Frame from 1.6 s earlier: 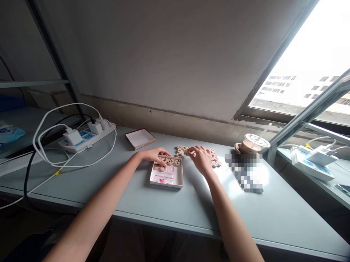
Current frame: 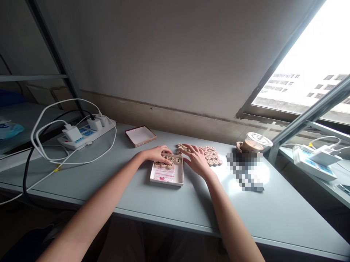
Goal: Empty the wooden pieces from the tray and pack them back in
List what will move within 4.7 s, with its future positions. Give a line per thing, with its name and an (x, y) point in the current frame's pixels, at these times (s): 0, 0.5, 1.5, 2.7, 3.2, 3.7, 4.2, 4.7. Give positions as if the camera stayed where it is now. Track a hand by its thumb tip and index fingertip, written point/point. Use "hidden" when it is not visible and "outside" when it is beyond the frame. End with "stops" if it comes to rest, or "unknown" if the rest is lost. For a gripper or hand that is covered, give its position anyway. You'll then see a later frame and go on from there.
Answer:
round wooden chess piece, black character: hidden (190, 152) (178, 166) stops
round wooden chess piece, black character: hidden hidden hidden hidden (189, 154) (167, 169) (163, 170) (162, 170)
right hand: (185, 156)/(179, 149) (184, 156)/(184, 154) (184, 155)/(179, 147) (160, 167)/(159, 167) (190, 154)/(188, 151) (167, 171)/(165, 169) (165, 173)/(162, 176) (164, 171)/(161, 172)

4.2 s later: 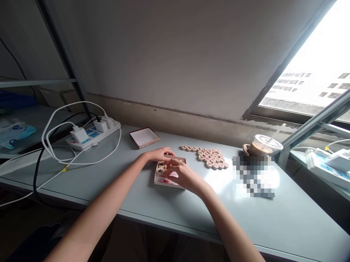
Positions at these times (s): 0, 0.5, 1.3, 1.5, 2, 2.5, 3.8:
round wooden chess piece, black character: hidden hidden (200, 158) (198, 160) (175, 171) stops
right hand: (169, 176)/(166, 178) (168, 173)/(165, 175) (202, 158)/(201, 157) (199, 159)/(199, 159) (178, 177)/(174, 174) (174, 175)/(175, 175) (187, 163)/(184, 161)

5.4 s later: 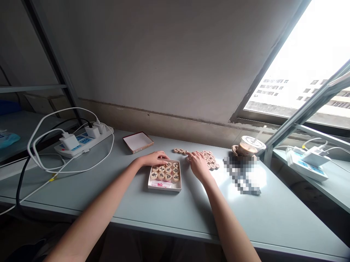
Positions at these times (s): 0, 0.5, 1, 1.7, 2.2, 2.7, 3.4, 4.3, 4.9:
round wooden chess piece, black character: (189, 156) (159, 176) (152, 181) (159, 174) stops
round wooden chess piece, black character: hidden hidden hidden hidden (185, 158) (184, 156) (172, 171) (164, 173) (165, 174)
left hand: (168, 163)/(170, 162) (167, 162)/(169, 162) (167, 163)/(169, 162) (169, 161)/(169, 163) (167, 155)/(166, 153) unknown
right hand: (191, 159)/(186, 152) (161, 180)/(158, 175) (157, 183)/(153, 179) (185, 159)/(184, 153) (185, 159)/(183, 157) (185, 159)/(181, 157) (170, 178)/(169, 172) (168, 175)/(168, 171) (170, 175)/(168, 176)

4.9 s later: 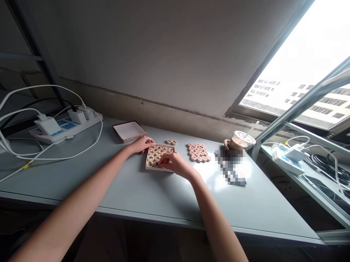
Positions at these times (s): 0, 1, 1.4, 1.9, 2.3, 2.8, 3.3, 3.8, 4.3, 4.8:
round wooden chess piece, black character: hidden (177, 149) (170, 157) (170, 162) stops
round wooden chess piece, black character: (169, 141) (169, 141) (169, 141) (169, 141) (169, 141) (174, 148) (181, 158) (173, 164) stops
right hand: (163, 165)/(160, 166) (177, 157)/(174, 152) (169, 163)/(171, 163) (169, 161)/(167, 159) (172, 153)/(171, 152) (172, 143)/(167, 141) (183, 160)/(179, 155) (174, 166)/(171, 163) (175, 167)/(169, 164) (174, 165)/(171, 167)

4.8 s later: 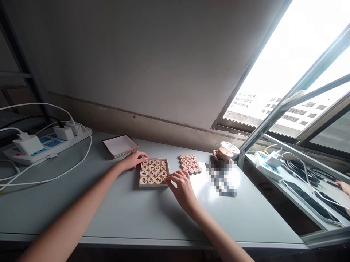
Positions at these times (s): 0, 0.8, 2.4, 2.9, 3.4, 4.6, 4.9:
round wooden chess piece, black character: (165, 180) hidden (173, 188) stops
round wooden chess piece, red character: hidden hidden (186, 167) (154, 165) stops
round wooden chess piece, red character: hidden hidden hidden hidden (182, 160) (165, 166) (161, 166)
left hand: (149, 159)/(148, 160) (149, 159)/(148, 161) (154, 161)/(154, 162) (156, 163)/(156, 165) stops
right hand: (166, 180)/(164, 182) (164, 180)/(162, 169) (183, 170)/(184, 168) (175, 160)/(171, 157) (181, 160)/(179, 157) (166, 165)/(166, 164) (164, 165)/(164, 164)

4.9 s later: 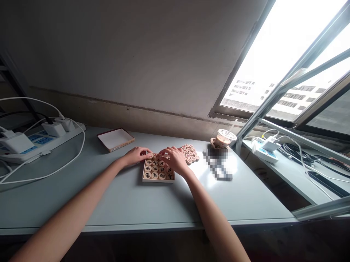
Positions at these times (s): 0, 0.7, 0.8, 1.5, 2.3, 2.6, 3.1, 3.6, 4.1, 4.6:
round wooden chess piece, red character: hidden (180, 153) (178, 153) (162, 157) (162, 157) (162, 157) (162, 157) (162, 157) (162, 157) hidden
round wooden chess piece, red character: hidden hidden hidden hidden hidden hidden hidden hidden (176, 151) (155, 151)
left hand: (153, 156)/(153, 155) (153, 156)/(153, 156) (153, 156)/(153, 156) (152, 160)/(153, 156) (152, 160)/(152, 156) (152, 159)/(153, 156) (152, 160)/(152, 156) (147, 148)/(144, 152) (152, 161)/(139, 166) (152, 152)/(143, 160)
right hand: (161, 156)/(161, 155) (180, 154)/(180, 153) (177, 153)/(178, 152) (174, 154)/(174, 152) (170, 159)/(171, 155) (170, 159)/(170, 156) (170, 160)/(170, 155) (181, 153)/(182, 147) (176, 153)/(175, 151) (153, 152)/(156, 150)

